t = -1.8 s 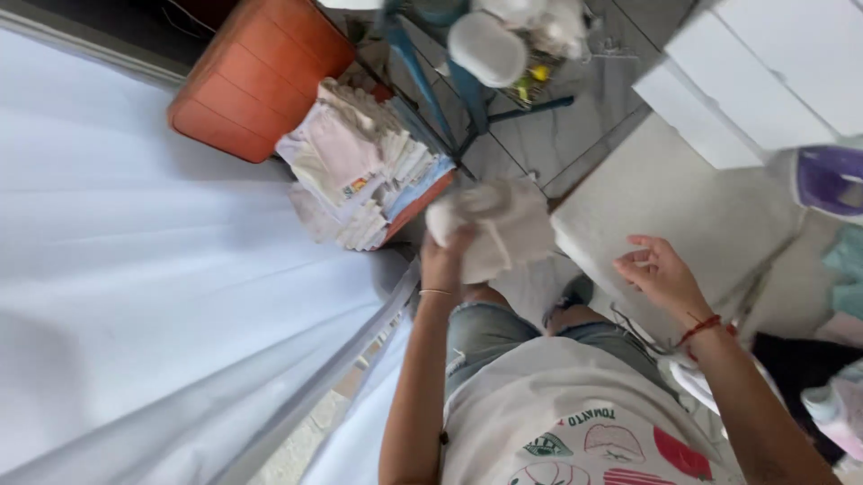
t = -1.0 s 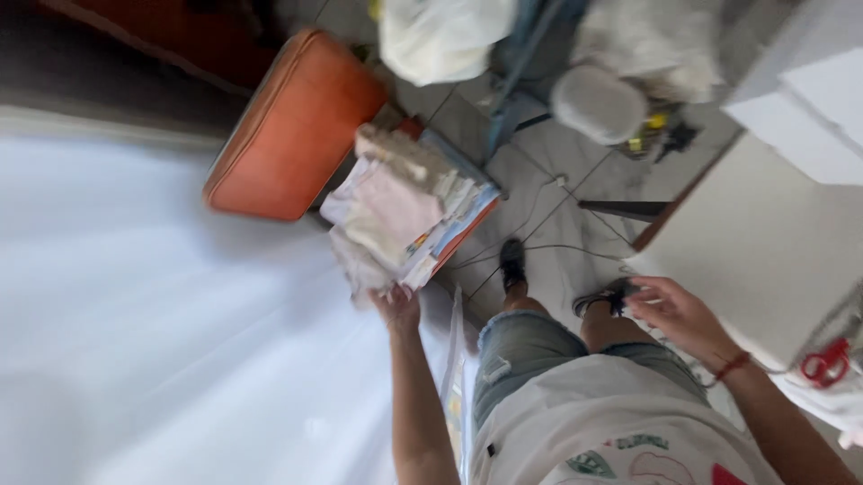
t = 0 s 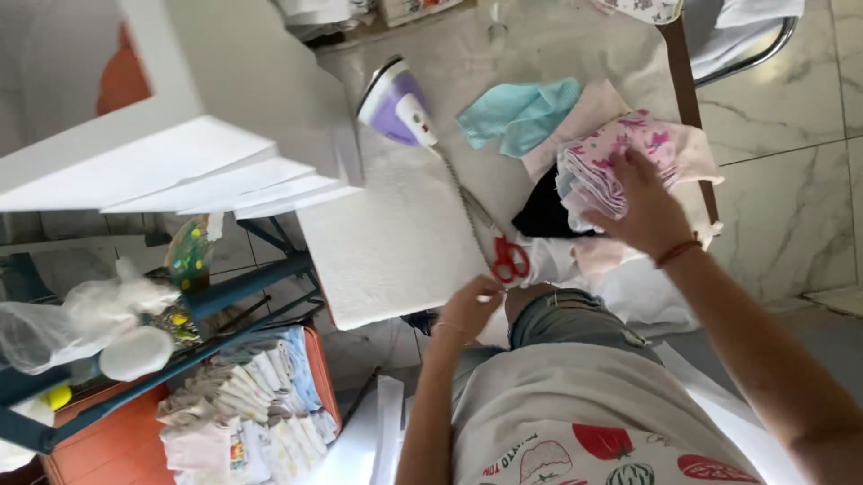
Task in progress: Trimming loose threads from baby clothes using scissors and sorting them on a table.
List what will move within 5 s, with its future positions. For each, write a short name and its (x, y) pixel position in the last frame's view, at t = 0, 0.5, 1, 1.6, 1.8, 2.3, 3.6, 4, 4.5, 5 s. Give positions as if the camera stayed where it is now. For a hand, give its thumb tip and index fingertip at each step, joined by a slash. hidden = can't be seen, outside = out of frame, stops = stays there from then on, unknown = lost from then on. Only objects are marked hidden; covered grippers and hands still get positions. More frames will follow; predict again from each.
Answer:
stack of pink patterned clothes: (614, 168) (606, 158) (711, 25) (625, 13) stops
black strappy baby top: (542, 213) (537, 196) (599, 182) (593, 180) (598, 176) (478, 297) (447, 268) (435, 270) (428, 302) (407, 313)
red-handled scissors: (502, 252) (502, 252) (502, 252) (502, 252) (502, 252) hidden (491, 234) (490, 238) (488, 235) (487, 232)
left hand: (502, 299)/(497, 289) (596, 234)/(585, 219) (577, 175)/(583, 164) (609, 169)/(609, 153) (590, 202)/(576, 204) (468, 309)/(446, 272) (388, 260)/(381, 262) (365, 284)/(363, 290) (374, 324)/(384, 330) (399, 341)/(346, 316)
right hand: (581, 210)/(608, 155) (613, 218)/(626, 129) (734, 6)/outside (647, 164)/(616, 125) (644, 176)/(641, 154) (516, 303)/(499, 299) (474, 260)/(486, 242) (479, 274)/(478, 243) (381, 298)/(370, 300) (421, 349)/(421, 341)

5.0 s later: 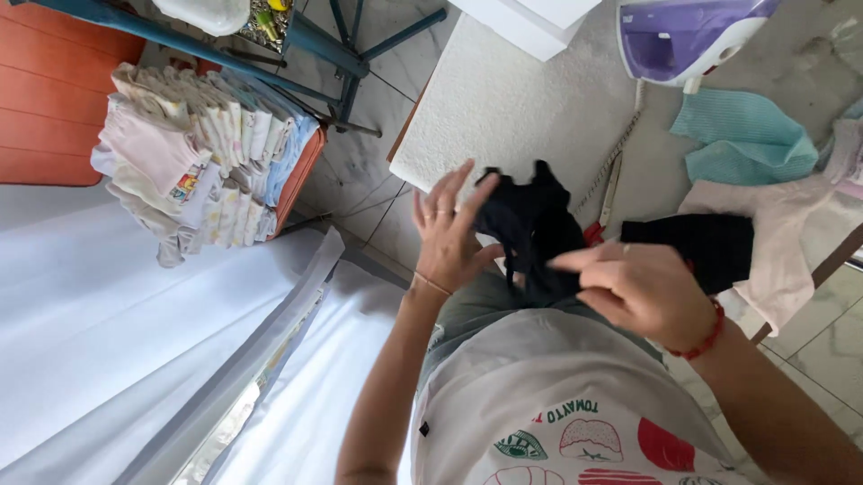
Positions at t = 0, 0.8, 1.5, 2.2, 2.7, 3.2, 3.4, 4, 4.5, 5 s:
black strappy baby top: (529, 229) (477, 290) (550, 98) stops
black baby shorts: (694, 247) (694, 247) (694, 247) (715, 248) (658, 301) (626, 326) (513, 239) (493, 182) (464, 105) (464, 105)
pale pink baby pants: (771, 229) (771, 229) (771, 229) (771, 229) (771, 229) (771, 229) (771, 229) (771, 229) (771, 229) (712, 245)
left hand: (512, 250)/(494, 184) (417, 315)/(409, 320) (505, 232)/(493, 180) (656, 290)/(728, 237) (654, 274)/(661, 289) (566, 311)/(588, 285) (466, 328)/(467, 313) (402, 146)/(387, 152) (514, 271)/(497, 276) (631, 280)/(625, 271)
right hand: (577, 291)/(584, 284) (525, 298)/(542, 306) (577, 249)/(565, 238) (788, 259)/(791, 262) (785, 337)/(734, 255) (683, 333)/(675, 298) (673, 382)/(664, 347) (563, 172)/(573, 144) (589, 240)/(588, 231) (820, 206)/(823, 189)

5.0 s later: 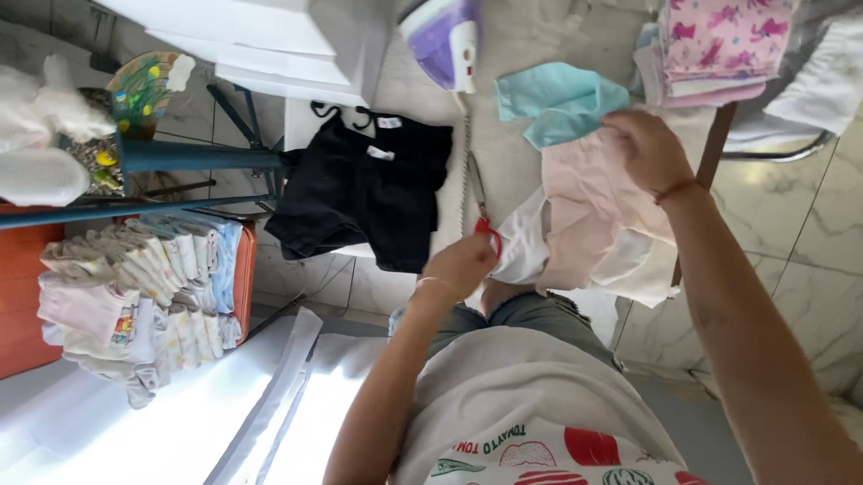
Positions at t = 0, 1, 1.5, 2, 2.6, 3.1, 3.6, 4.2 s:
pale pink baby pants: (593, 195) (422, 222) (390, 211) (382, 210) (388, 202) (387, 202) (387, 201) (379, 198)
red-handled scissors: (483, 218) (483, 218) (478, 238) (533, 298) (369, 223) (370, 238) (362, 235) (376, 232)
left hand: (495, 262)/(491, 256) (337, 227)/(327, 226) (303, 207)/(300, 207) (308, 205)/(299, 187) (302, 189)/(296, 196) (297, 188)/(297, 195) (287, 202)/(293, 204) (279, 205)/(290, 209)
right hand: (616, 137)/(609, 122) (485, 235)/(500, 229) (458, 252)/(480, 228) (538, 328)/(527, 305) (354, 247)/(360, 243) (357, 245)/(366, 260) (350, 246)/(357, 259) (365, 256)/(367, 249)

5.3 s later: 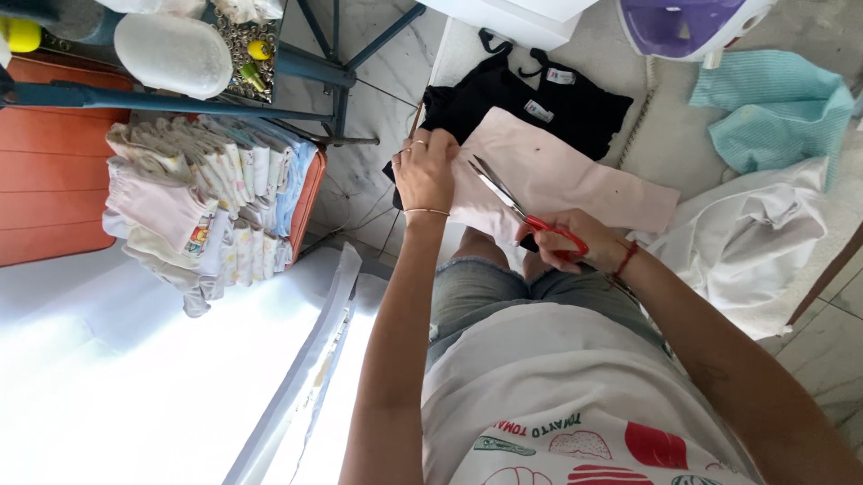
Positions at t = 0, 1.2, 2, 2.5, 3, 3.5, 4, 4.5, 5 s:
pale pink baby pants: (546, 175) (552, 171) (551, 174) (564, 176) (565, 174) (566, 173) (561, 174) (539, 182) (539, 182)
red-handled scissors: (526, 217) (522, 217) (517, 219) (508, 227) (508, 220) (510, 223) (506, 223) (529, 222) (583, 192)
left hand: (458, 144)/(447, 147) (456, 159)/(440, 161) (453, 161)/(444, 162) (439, 155)/(439, 165) (444, 146)/(445, 159) (445, 148)/(446, 156) (449, 146)/(445, 155) (419, 151)/(420, 154) (341, 252)/(323, 240)
right hand: (530, 233)/(522, 242) (520, 236)/(519, 241) (521, 226)/(522, 250) (526, 227)/(500, 250) (526, 223)/(497, 244) (528, 229)/(500, 241) (537, 224)/(497, 242) (541, 229)/(551, 269) (563, 227)/(568, 206)

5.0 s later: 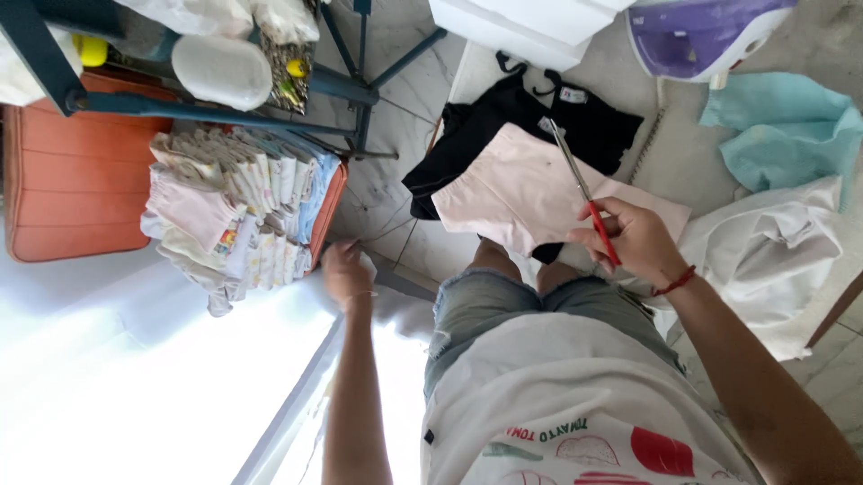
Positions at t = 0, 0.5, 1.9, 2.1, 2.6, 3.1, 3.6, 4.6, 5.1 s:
pale pink baby pants: (529, 191) (540, 209) (555, 240) (560, 240) (552, 238) (551, 233) (554, 231) (562, 222) (563, 219)
red-handled scissors: (591, 205) (597, 229) (574, 293) (579, 294) (567, 292) (574, 296) (570, 294) (568, 286) (555, 293)
left hand: (357, 260)/(341, 247) (487, 213)/(486, 214) (510, 246)/(504, 250) (507, 247)/(501, 253) (506, 246)/(501, 252) (507, 245)/(500, 253) (509, 246)/(502, 253) (513, 236)/(489, 240) (488, 244)/(486, 244)
right hand: (571, 238)/(576, 219) (582, 255)/(588, 242) (586, 297)/(581, 298) (591, 299)/(588, 301) (579, 304)/(572, 295) (589, 300)/(583, 299) (584, 297)/(584, 301) (580, 296)/(572, 287) (569, 303)/(567, 295)

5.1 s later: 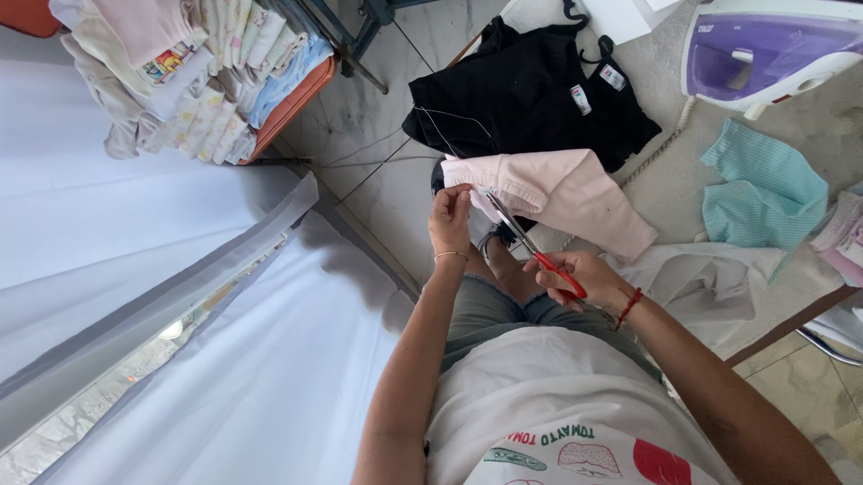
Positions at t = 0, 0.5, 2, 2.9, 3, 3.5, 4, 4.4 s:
pale pink baby pants: (558, 193) (560, 196) (559, 194) (559, 194) (559, 194) (565, 190) (452, 196) (592, 135)
red-handled scissors: (537, 253) (533, 255) (560, 263) (686, 191) (690, 196) (694, 186) (694, 186) hidden
left hand: (471, 193)/(468, 193) (468, 194)/(469, 197) (366, 221)/(356, 220) (299, 295)/(274, 289) (327, 259)/(314, 250) (470, 106)/(453, 103) (300, 216)/(298, 205) (415, 241)/(415, 245)
right hand: (534, 275)/(530, 270) (531, 275)/(525, 271) (558, 288)/(549, 272) (670, 224)/(687, 219) (664, 222)/(679, 211) (502, 189)/(499, 173) (480, 234)/(468, 225) (744, 171)/(747, 148)

